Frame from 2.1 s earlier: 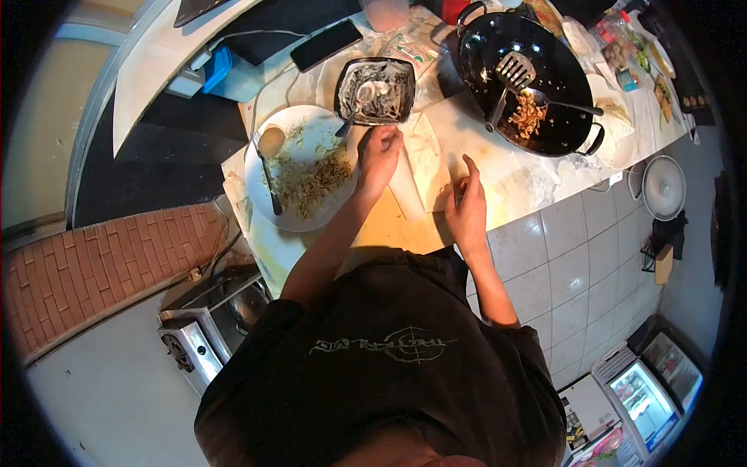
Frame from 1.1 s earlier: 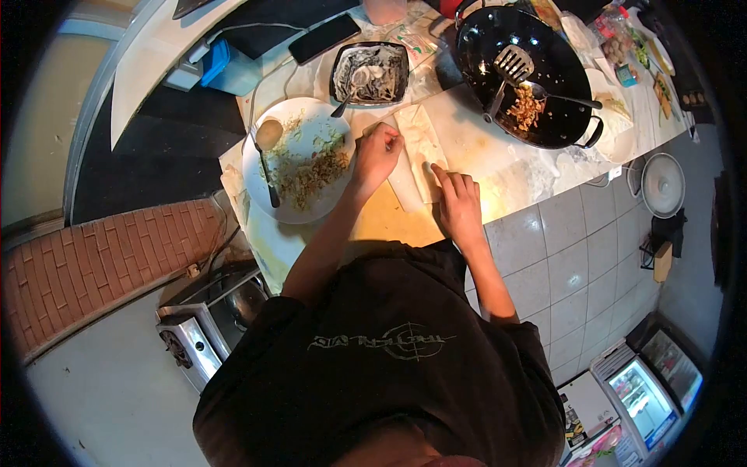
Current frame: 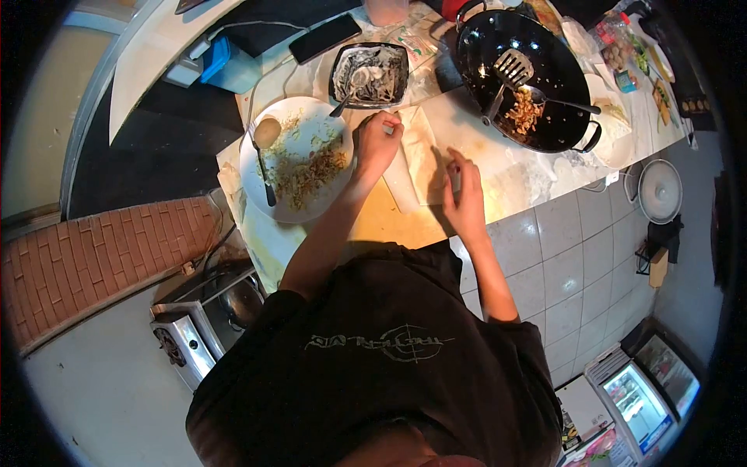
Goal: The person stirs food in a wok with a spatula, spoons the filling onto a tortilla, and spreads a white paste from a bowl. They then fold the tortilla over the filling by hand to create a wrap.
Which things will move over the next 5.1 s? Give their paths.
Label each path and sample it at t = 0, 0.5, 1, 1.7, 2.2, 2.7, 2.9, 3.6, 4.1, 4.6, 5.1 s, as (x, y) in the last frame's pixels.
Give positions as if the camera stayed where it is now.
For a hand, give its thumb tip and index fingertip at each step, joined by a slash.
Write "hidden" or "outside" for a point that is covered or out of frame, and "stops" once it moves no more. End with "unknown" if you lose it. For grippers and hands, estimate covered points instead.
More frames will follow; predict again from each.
left hand: (401, 124)/(395, 124) (406, 131)/(397, 127) (406, 133)/(399, 123) (414, 132)/(420, 119) (407, 123)/(418, 115) (409, 141)/(416, 129) (412, 135)/(415, 126) (415, 137)/(418, 125) (411, 140)/(417, 127) (408, 138)/(421, 120) (403, 125)/(416, 114)
right hand: (448, 180)/(450, 152) (425, 127)/(433, 93) (423, 129)/(434, 95) (424, 127)/(431, 91) (428, 114)/(432, 91) (402, 86)/(384, 71) (386, 71)/(370, 63) (396, 91)/(390, 97) (417, 91)/(388, 88) (438, 149)/(422, 115) (422, 138)/(426, 115)

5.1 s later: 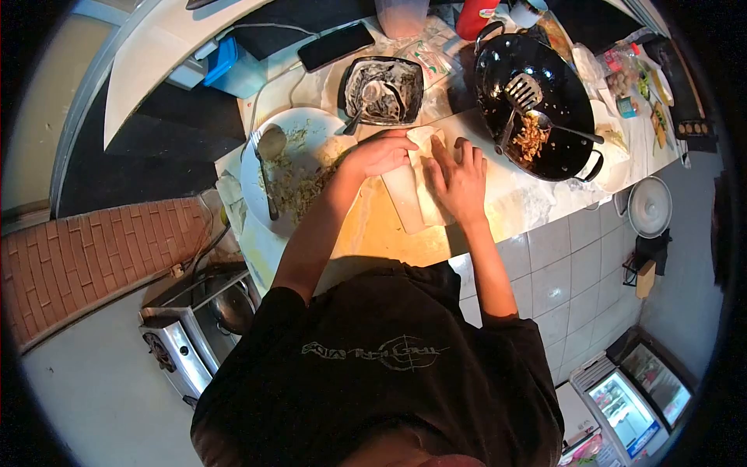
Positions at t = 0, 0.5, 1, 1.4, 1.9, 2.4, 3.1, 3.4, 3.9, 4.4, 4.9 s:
left hand: (415, 147)/(428, 136) (411, 146)/(422, 136) (411, 147)/(421, 137) (415, 153)/(410, 146) (417, 154)/(422, 143) (415, 160)/(430, 144) (415, 163)/(432, 140) (419, 162)/(435, 138) (415, 160)/(429, 138) (415, 160)/(428, 142) (416, 163)/(428, 146)
right hand: (435, 162)/(440, 140) (433, 158)/(440, 140) (408, 109)/(408, 99) (405, 97)/(386, 91) (402, 95)/(378, 87) (429, 119)/(403, 105) (417, 157)/(425, 132) (414, 161)/(420, 136) (422, 156)/(421, 132) (403, 91)/(405, 91) (415, 113)/(410, 110)

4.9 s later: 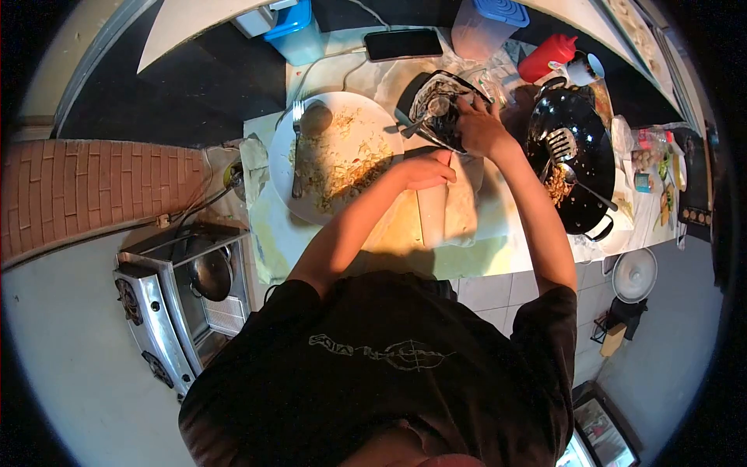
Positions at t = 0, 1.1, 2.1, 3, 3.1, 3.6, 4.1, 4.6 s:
left hand: (453, 182)/(468, 170) (455, 182)/(470, 168) (460, 126)/(485, 157) (442, 125)/(471, 155) (443, 125)/(472, 156) (445, 127)/(474, 158) (445, 126)/(474, 158) (433, 123)/(470, 157)
right hand: (468, 136)/(462, 131) (461, 140)/(453, 139) (481, 202)/(483, 182) (457, 187)/(466, 166) (469, 184)/(476, 162) (463, 174)/(470, 156) (456, 113)/(455, 108) (465, 132)/(456, 131)

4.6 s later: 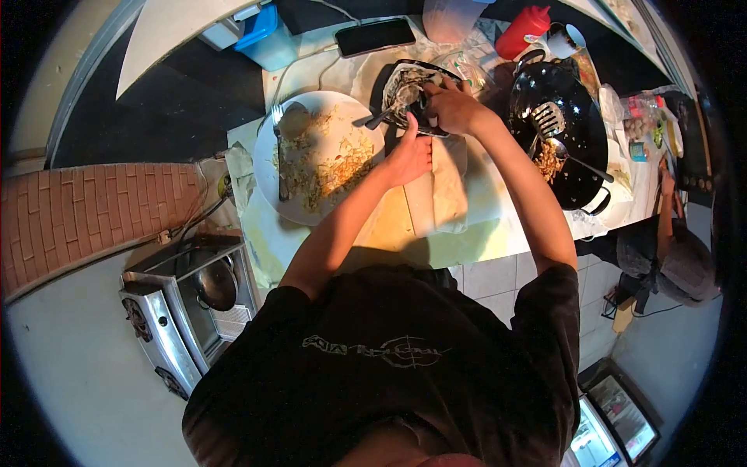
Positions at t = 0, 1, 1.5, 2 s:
folded tortilla wrap: (449, 184) (449, 186) (452, 188) (458, 204)
left hand: (408, 111)/(452, 141) (419, 117)/(453, 140) (442, 175)/(457, 149) (428, 192)/(462, 174)
right hand: (444, 117)/(435, 116) (465, 204)/(464, 178) (471, 161)/(487, 131) (481, 194)/(481, 168)

